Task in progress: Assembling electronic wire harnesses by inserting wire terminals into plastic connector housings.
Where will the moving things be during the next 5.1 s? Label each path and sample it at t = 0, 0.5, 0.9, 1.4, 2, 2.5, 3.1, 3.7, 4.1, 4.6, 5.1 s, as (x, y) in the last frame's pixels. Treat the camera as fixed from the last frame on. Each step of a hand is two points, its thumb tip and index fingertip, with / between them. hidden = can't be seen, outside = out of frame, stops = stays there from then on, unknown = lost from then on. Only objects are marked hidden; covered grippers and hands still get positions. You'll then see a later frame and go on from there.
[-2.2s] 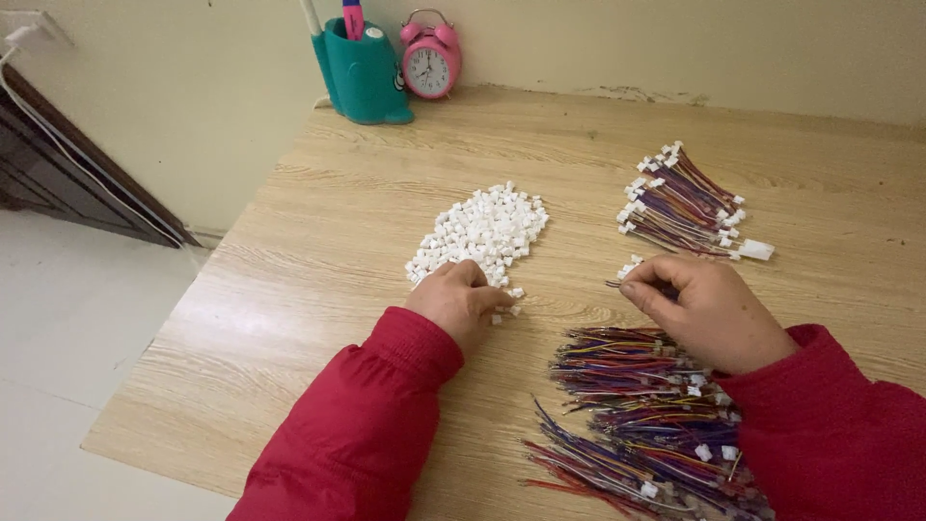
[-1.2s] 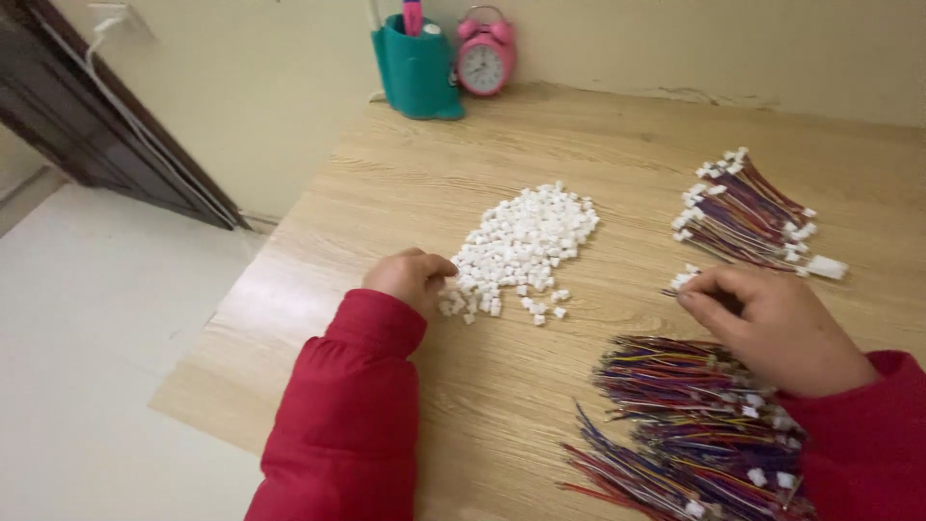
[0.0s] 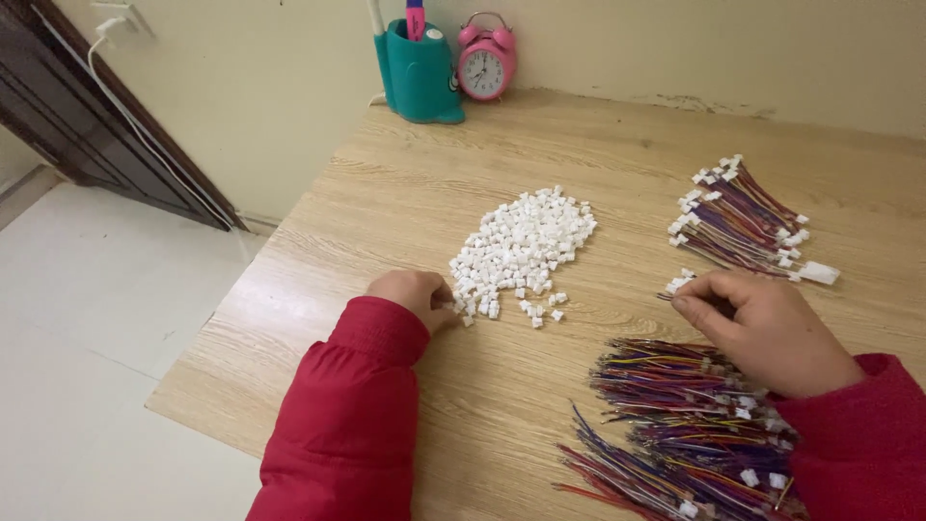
thin colored wire lead: (668, 297) (671, 292) (690, 290) (684, 288) (679, 294) (677, 293) (678, 296) (682, 299) (682, 299) (689, 289) (699, 285)
left hand: (457, 321)/(443, 309) (523, 285)/(533, 269) (664, 296)/(667, 285) (640, 282)/(643, 268) (641, 288)/(645, 281) (639, 289)/(643, 279) (641, 292)/(642, 281) (645, 297)/(646, 286) (648, 302)/(648, 288) (642, 296)/(638, 265) (627, 298)/(638, 285)
right hand: (680, 301)/(674, 309) (681, 298)/(674, 299) (691, 291)/(678, 298) (698, 288)/(686, 302) (688, 294)/(678, 302) (690, 294)/(681, 306) (689, 299)/(683, 312) (689, 299)/(688, 316) (690, 296)/(689, 314) (701, 290)/(693, 299) (706, 284)/(701, 291)

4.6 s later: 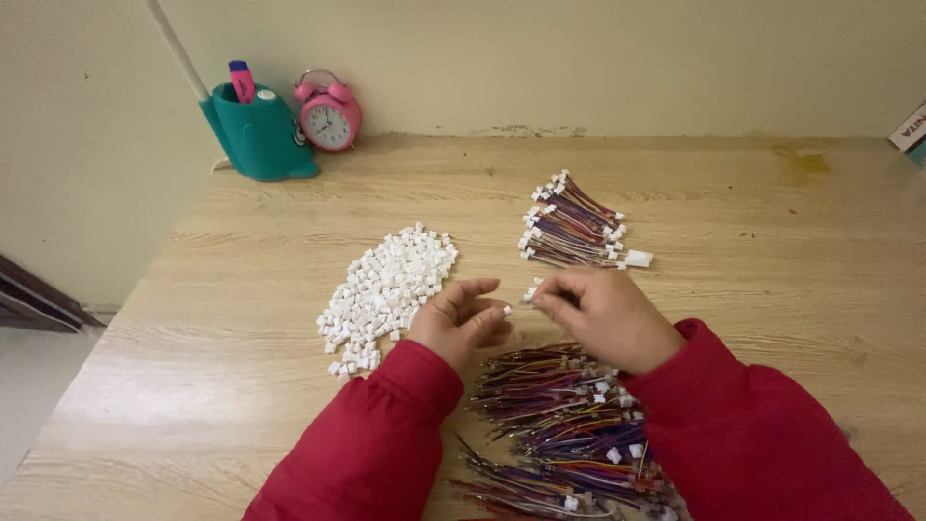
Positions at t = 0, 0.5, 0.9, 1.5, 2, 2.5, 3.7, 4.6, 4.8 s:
thin colored wire lead: (532, 301) (547, 293) (544, 294) (531, 298) (527, 306) (529, 307) (526, 312) (556, 290) (558, 290)
small white connector housing: (506, 310) (516, 309) (515, 308) (515, 307) (514, 310) (515, 312) (521, 312) (545, 288) (544, 288)
left hand: (503, 314)/(496, 285) (494, 317)/(501, 303) (513, 315)/(507, 311) (517, 320)/(510, 306) (511, 320)/(509, 305) (513, 323)/(508, 308) (515, 319)/(514, 307) (521, 340)/(519, 326) (524, 355)/(522, 341)
right hand: (541, 300)/(538, 309) (552, 291)/(551, 297) (548, 296)/(544, 300) (545, 303)/(533, 302) (538, 306)/(531, 316) (539, 304)/(539, 313) (534, 306)/(527, 314) (561, 293)/(561, 291) (561, 295)/(560, 292)

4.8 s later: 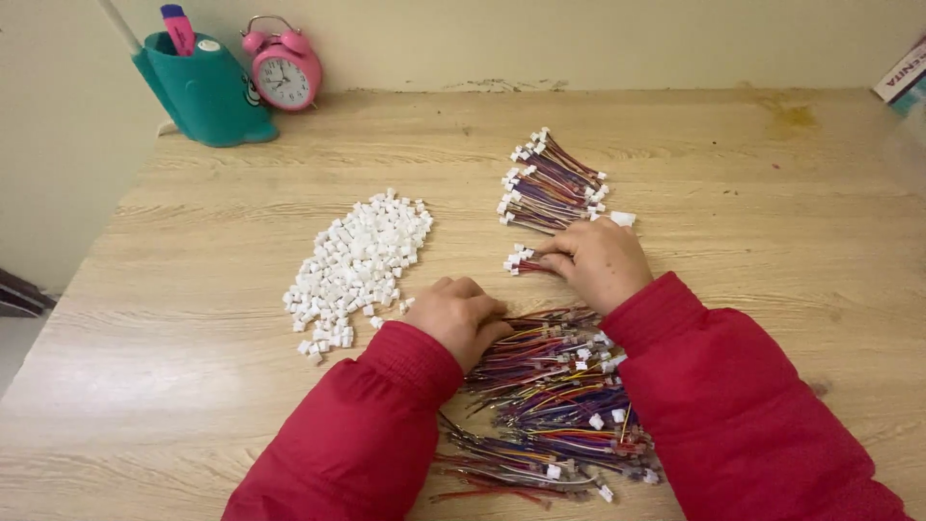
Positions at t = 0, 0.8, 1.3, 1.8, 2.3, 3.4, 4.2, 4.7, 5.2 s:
thin colored wire lead: hidden (510, 304) (513, 294) (556, 276) (535, 285) (516, 284) stops
left hand: (504, 323)/(502, 309) (492, 304)/(494, 302) (477, 292)/(478, 291) (489, 334)/(485, 331) (495, 303)/(496, 301) (278, 294)/(283, 283) (285, 330)/(307, 312) (305, 326)/(319, 315) (322, 328)/(326, 320)
right hand: (542, 260)/(540, 257) (517, 307)/(519, 309) (548, 291)/(539, 298) (594, 258)/(584, 263) (576, 271)/(566, 272) (522, 289)/(519, 284) stops

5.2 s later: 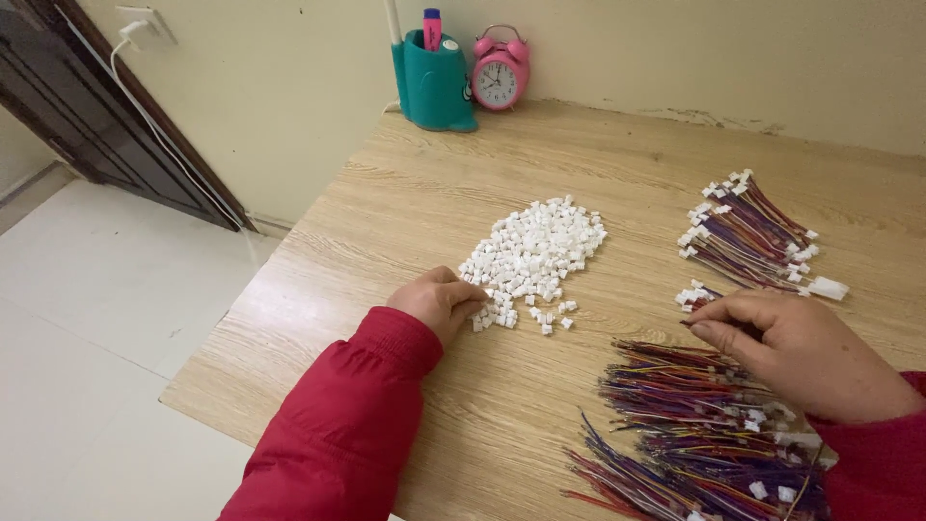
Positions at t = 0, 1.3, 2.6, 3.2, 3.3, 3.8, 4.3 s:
thin colored wire lead: (690, 323) (691, 324) (692, 324) (692, 323) (693, 322) (730, 299) (709, 308)
small white connector housing: hidden hidden hidden hidden (503, 307) (673, 289) (671, 305)
left hand: (481, 303)/(483, 298) (473, 316)/(496, 316) (490, 332)/(490, 323) (494, 322)/(493, 317) (500, 309)/(498, 305) (666, 288)/(678, 279) (661, 300)/(676, 295)
right hand: (699, 330)/(689, 325) (706, 331)/(692, 323) (702, 333)/(692, 325) (703, 331)/(689, 322) (705, 327)/(691, 319) (737, 301)/(717, 311) (722, 306)/(712, 320)

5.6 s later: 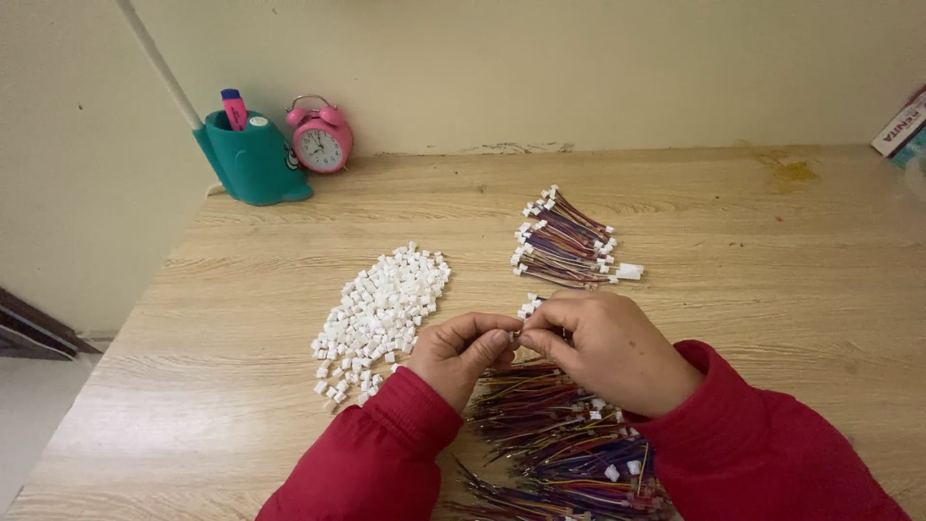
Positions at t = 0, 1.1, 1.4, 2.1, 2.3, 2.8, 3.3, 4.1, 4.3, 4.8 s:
thin colored wire lead: (521, 336) (518, 324) (554, 293) (560, 303) (561, 306) hidden hidden hidden hidden hidden
small white connector housing: (514, 336) (511, 324) (540, 293) (531, 301) (531, 301) hidden hidden hidden hidden hidden
thin colored wire lead: hidden hidden hidden hidden (518, 365) (526, 329) (520, 335) (517, 321) stops
left hand: (505, 337)/(517, 329) (509, 328)/(509, 319) (503, 343)/(504, 328) (506, 370)/(499, 364) (506, 369)/(496, 364) (477, 317)/(492, 318) (504, 332)/(502, 333) (425, 322)/(428, 316) (434, 317)/(432, 312) (450, 311)/(444, 301)
right hand: (522, 339)/(529, 338) (526, 318)/(520, 327) (560, 295)/(554, 294) (540, 313)/(531, 312) (523, 363)/(522, 356) (538, 333)/(538, 346) (531, 338)/(527, 346) (526, 321)/(521, 329) stops

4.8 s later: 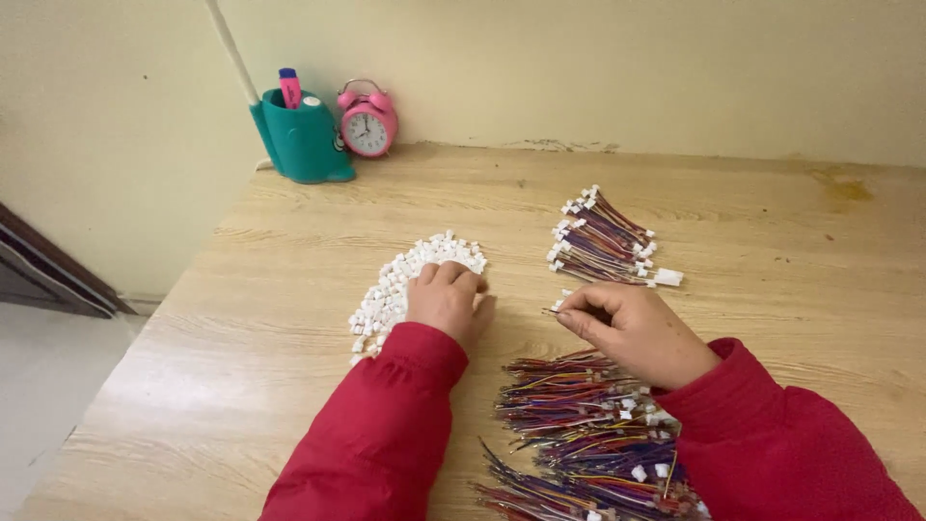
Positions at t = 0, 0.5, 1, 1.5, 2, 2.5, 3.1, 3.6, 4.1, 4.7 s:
thin colored wire lead: (556, 311) (556, 312) (556, 309) (559, 309) (556, 311) (573, 290) (583, 297) (601, 301) stops
small white connector housing: hidden (534, 309) (536, 309) (538, 309) (545, 312) (557, 288) (570, 291) stops
left hand: (485, 300)/(479, 290) (529, 301)/(539, 308) (531, 303)/(544, 308) (531, 302)/(543, 309) (540, 306)/(546, 312) (515, 305)/(508, 290) (550, 367)/(548, 347) (542, 373)/(536, 359) (538, 375)/(534, 366) (554, 359)/(545, 331)
right hand: (567, 315)/(558, 320) (562, 313)/(557, 323) (564, 310)/(559, 320) (567, 314)/(564, 323) (566, 313)/(561, 321) (580, 300)/(568, 296) (573, 310)/(572, 309) (578, 351)/(586, 359) (581, 361)/(590, 364) (580, 343)/(595, 353)

